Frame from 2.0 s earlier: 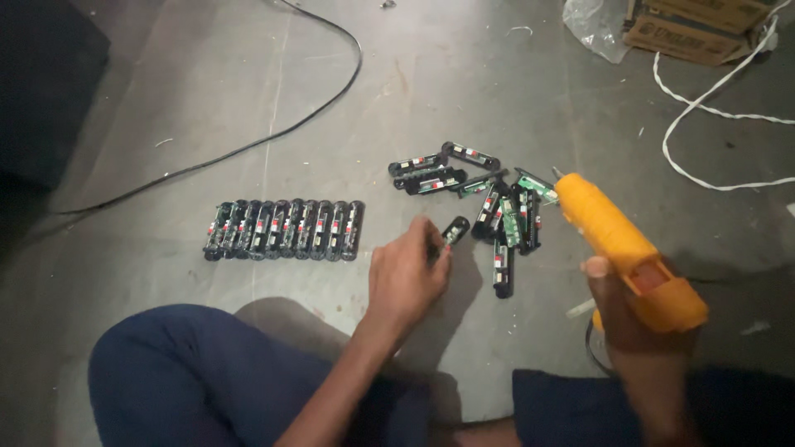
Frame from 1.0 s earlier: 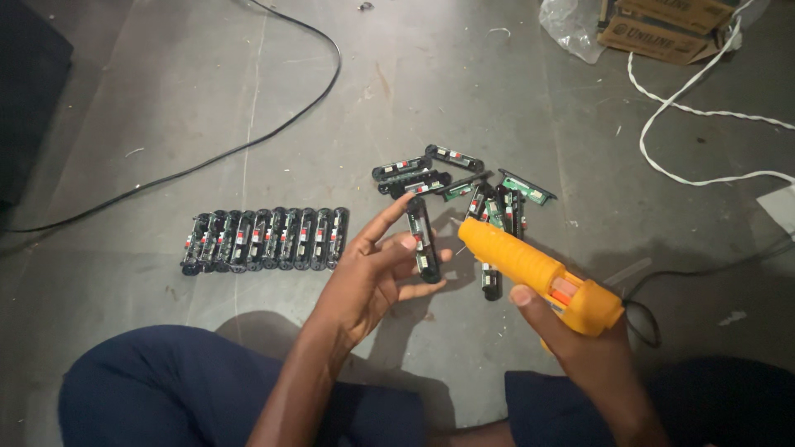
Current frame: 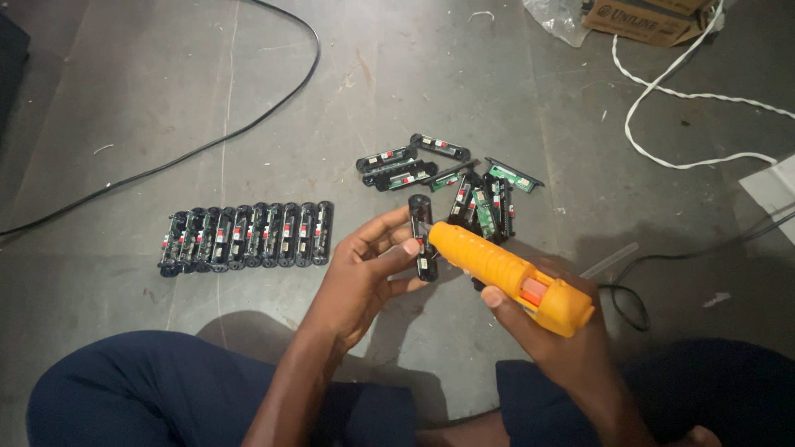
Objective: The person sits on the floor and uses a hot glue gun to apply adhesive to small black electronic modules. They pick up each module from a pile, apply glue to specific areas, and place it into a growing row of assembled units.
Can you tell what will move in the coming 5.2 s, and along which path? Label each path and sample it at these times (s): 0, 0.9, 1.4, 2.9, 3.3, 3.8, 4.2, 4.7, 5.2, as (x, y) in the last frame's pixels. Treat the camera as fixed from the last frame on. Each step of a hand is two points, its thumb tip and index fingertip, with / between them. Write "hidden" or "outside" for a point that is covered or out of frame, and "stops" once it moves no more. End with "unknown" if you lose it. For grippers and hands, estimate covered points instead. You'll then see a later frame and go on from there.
yellow hot glue gun: (509, 277) (508, 279) (504, 284) (494, 278) (638, 229) (523, 269) (518, 273) (513, 277) (511, 278)
black module with green circuit board: (424, 237) (422, 236) (417, 233) (404, 226) (397, 220) (408, 231) (425, 241) (428, 246) (428, 247)
left hand: (415, 245)/(420, 210) (412, 244)/(414, 208) (405, 241)/(406, 205) (400, 235)/(398, 203) (386, 226)/(388, 199) (401, 233)/(401, 205) (415, 241)/(423, 217) (422, 248)/(427, 218) (421, 249)/(425, 219)
right hand: (490, 296)/(495, 279) (488, 305)/(503, 292) (484, 307)/(506, 300) (481, 308)/(491, 299) (672, 271)/(613, 258) (515, 291)/(506, 286) (502, 298)/(507, 288) (495, 299)/(504, 284) (488, 300)/(505, 292)

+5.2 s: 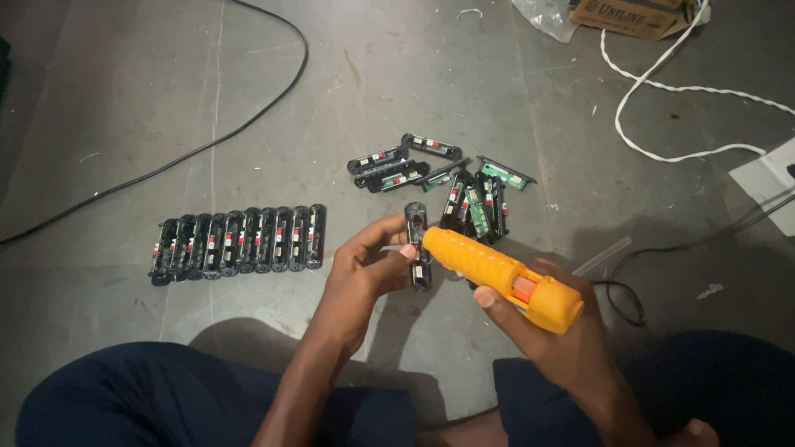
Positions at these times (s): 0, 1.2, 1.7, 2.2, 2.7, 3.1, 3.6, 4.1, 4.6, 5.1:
yellow hot glue gun: (502, 276) (544, 255) (525, 262) (507, 271) (496, 278) (500, 271) (503, 266) (500, 271) (499, 271) (634, 225)
black module with green circuit board: (419, 247) (398, 230) (413, 239) (410, 231) (413, 232) (415, 230) (419, 229) (421, 224) (419, 223) (400, 215)
left hand: (412, 248)/(416, 218) (393, 235)/(388, 205) (406, 244)/(404, 208) (412, 246)/(394, 212) (414, 251)/(397, 217) (418, 255)/(403, 216) (414, 254)/(405, 217) (413, 249)/(402, 213) (408, 249)/(397, 212) (396, 229)/(371, 193)
right hand: (479, 299)/(496, 290) (528, 278)/(530, 273) (509, 287)/(512, 284) (492, 314)/(482, 294) (483, 305)/(486, 292) (488, 307)/(485, 291) (496, 290)/(489, 287) (492, 294)/(486, 296) (494, 297)/(488, 293) (645, 242)/(601, 235)

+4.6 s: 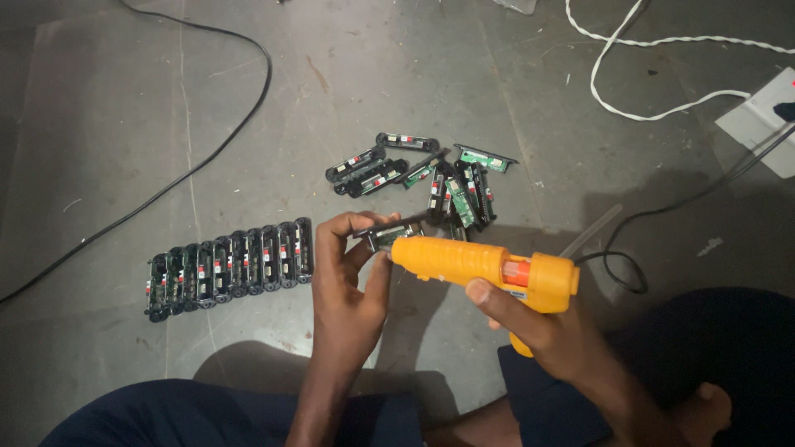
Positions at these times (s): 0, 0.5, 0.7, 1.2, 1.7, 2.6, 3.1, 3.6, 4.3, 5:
yellow hot glue gun: (484, 267) (612, 205) (528, 241) (500, 255) (497, 256) (493, 263) (498, 258) (493, 264) (493, 263) (549, 212)
black module with green circuit board: (395, 231) (374, 225) (364, 221) (374, 228) (376, 229) (369, 228) (375, 230) (369, 228) (370, 229) (343, 222)
left hand: (388, 258)/(370, 223) (372, 240)/(343, 207) (364, 238)/(333, 212) (374, 244)/(349, 214) (375, 246)/(349, 215) (370, 245)/(344, 215) (374, 247)/(348, 215) (368, 247)/(342, 214) (370, 247)/(344, 216) (342, 237)/(309, 214)
right hand: (481, 295)/(477, 290) (625, 221)/(581, 219) (521, 268)/(515, 260) (486, 285)/(489, 272) (481, 283)/(493, 271) (477, 289)/(489, 279) (480, 284)/(495, 272) (478, 290)/(494, 282) (475, 290)/(491, 286) (524, 248)/(549, 254)

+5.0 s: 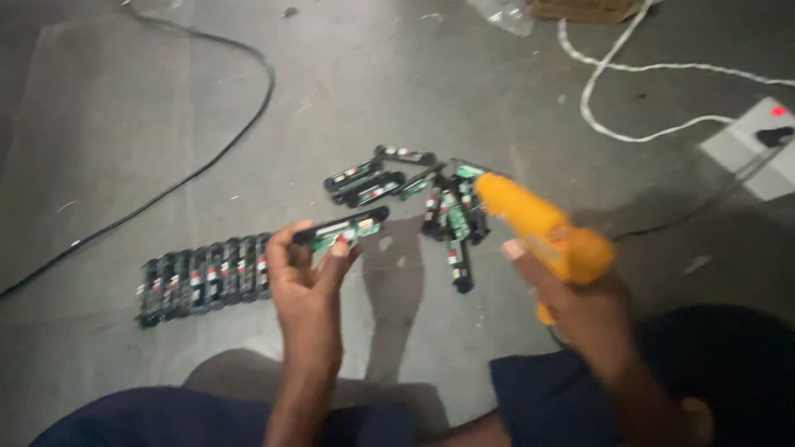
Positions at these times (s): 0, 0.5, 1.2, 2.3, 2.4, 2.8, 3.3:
yellow hot glue gun: (542, 226) (524, 221) (527, 222) (529, 227) (530, 223) (525, 239) (480, 272)
black module with green circuit board: (343, 230) (401, 251) (438, 266) (463, 301) (457, 293) (385, 216) (393, 218)
left hand: (342, 244)/(309, 221) (394, 268)/(375, 235) (376, 254)/(407, 260) (429, 338)/(446, 321) (430, 330)/(445, 325) (385, 259)/(389, 232) (394, 261)/(390, 230)
right hand: (517, 260)/(540, 267) (488, 256)/(489, 241) (489, 259)/(502, 255) (489, 267)/(504, 259) (490, 258)/(500, 252) (507, 267)/(498, 269) (456, 293)/(482, 284)

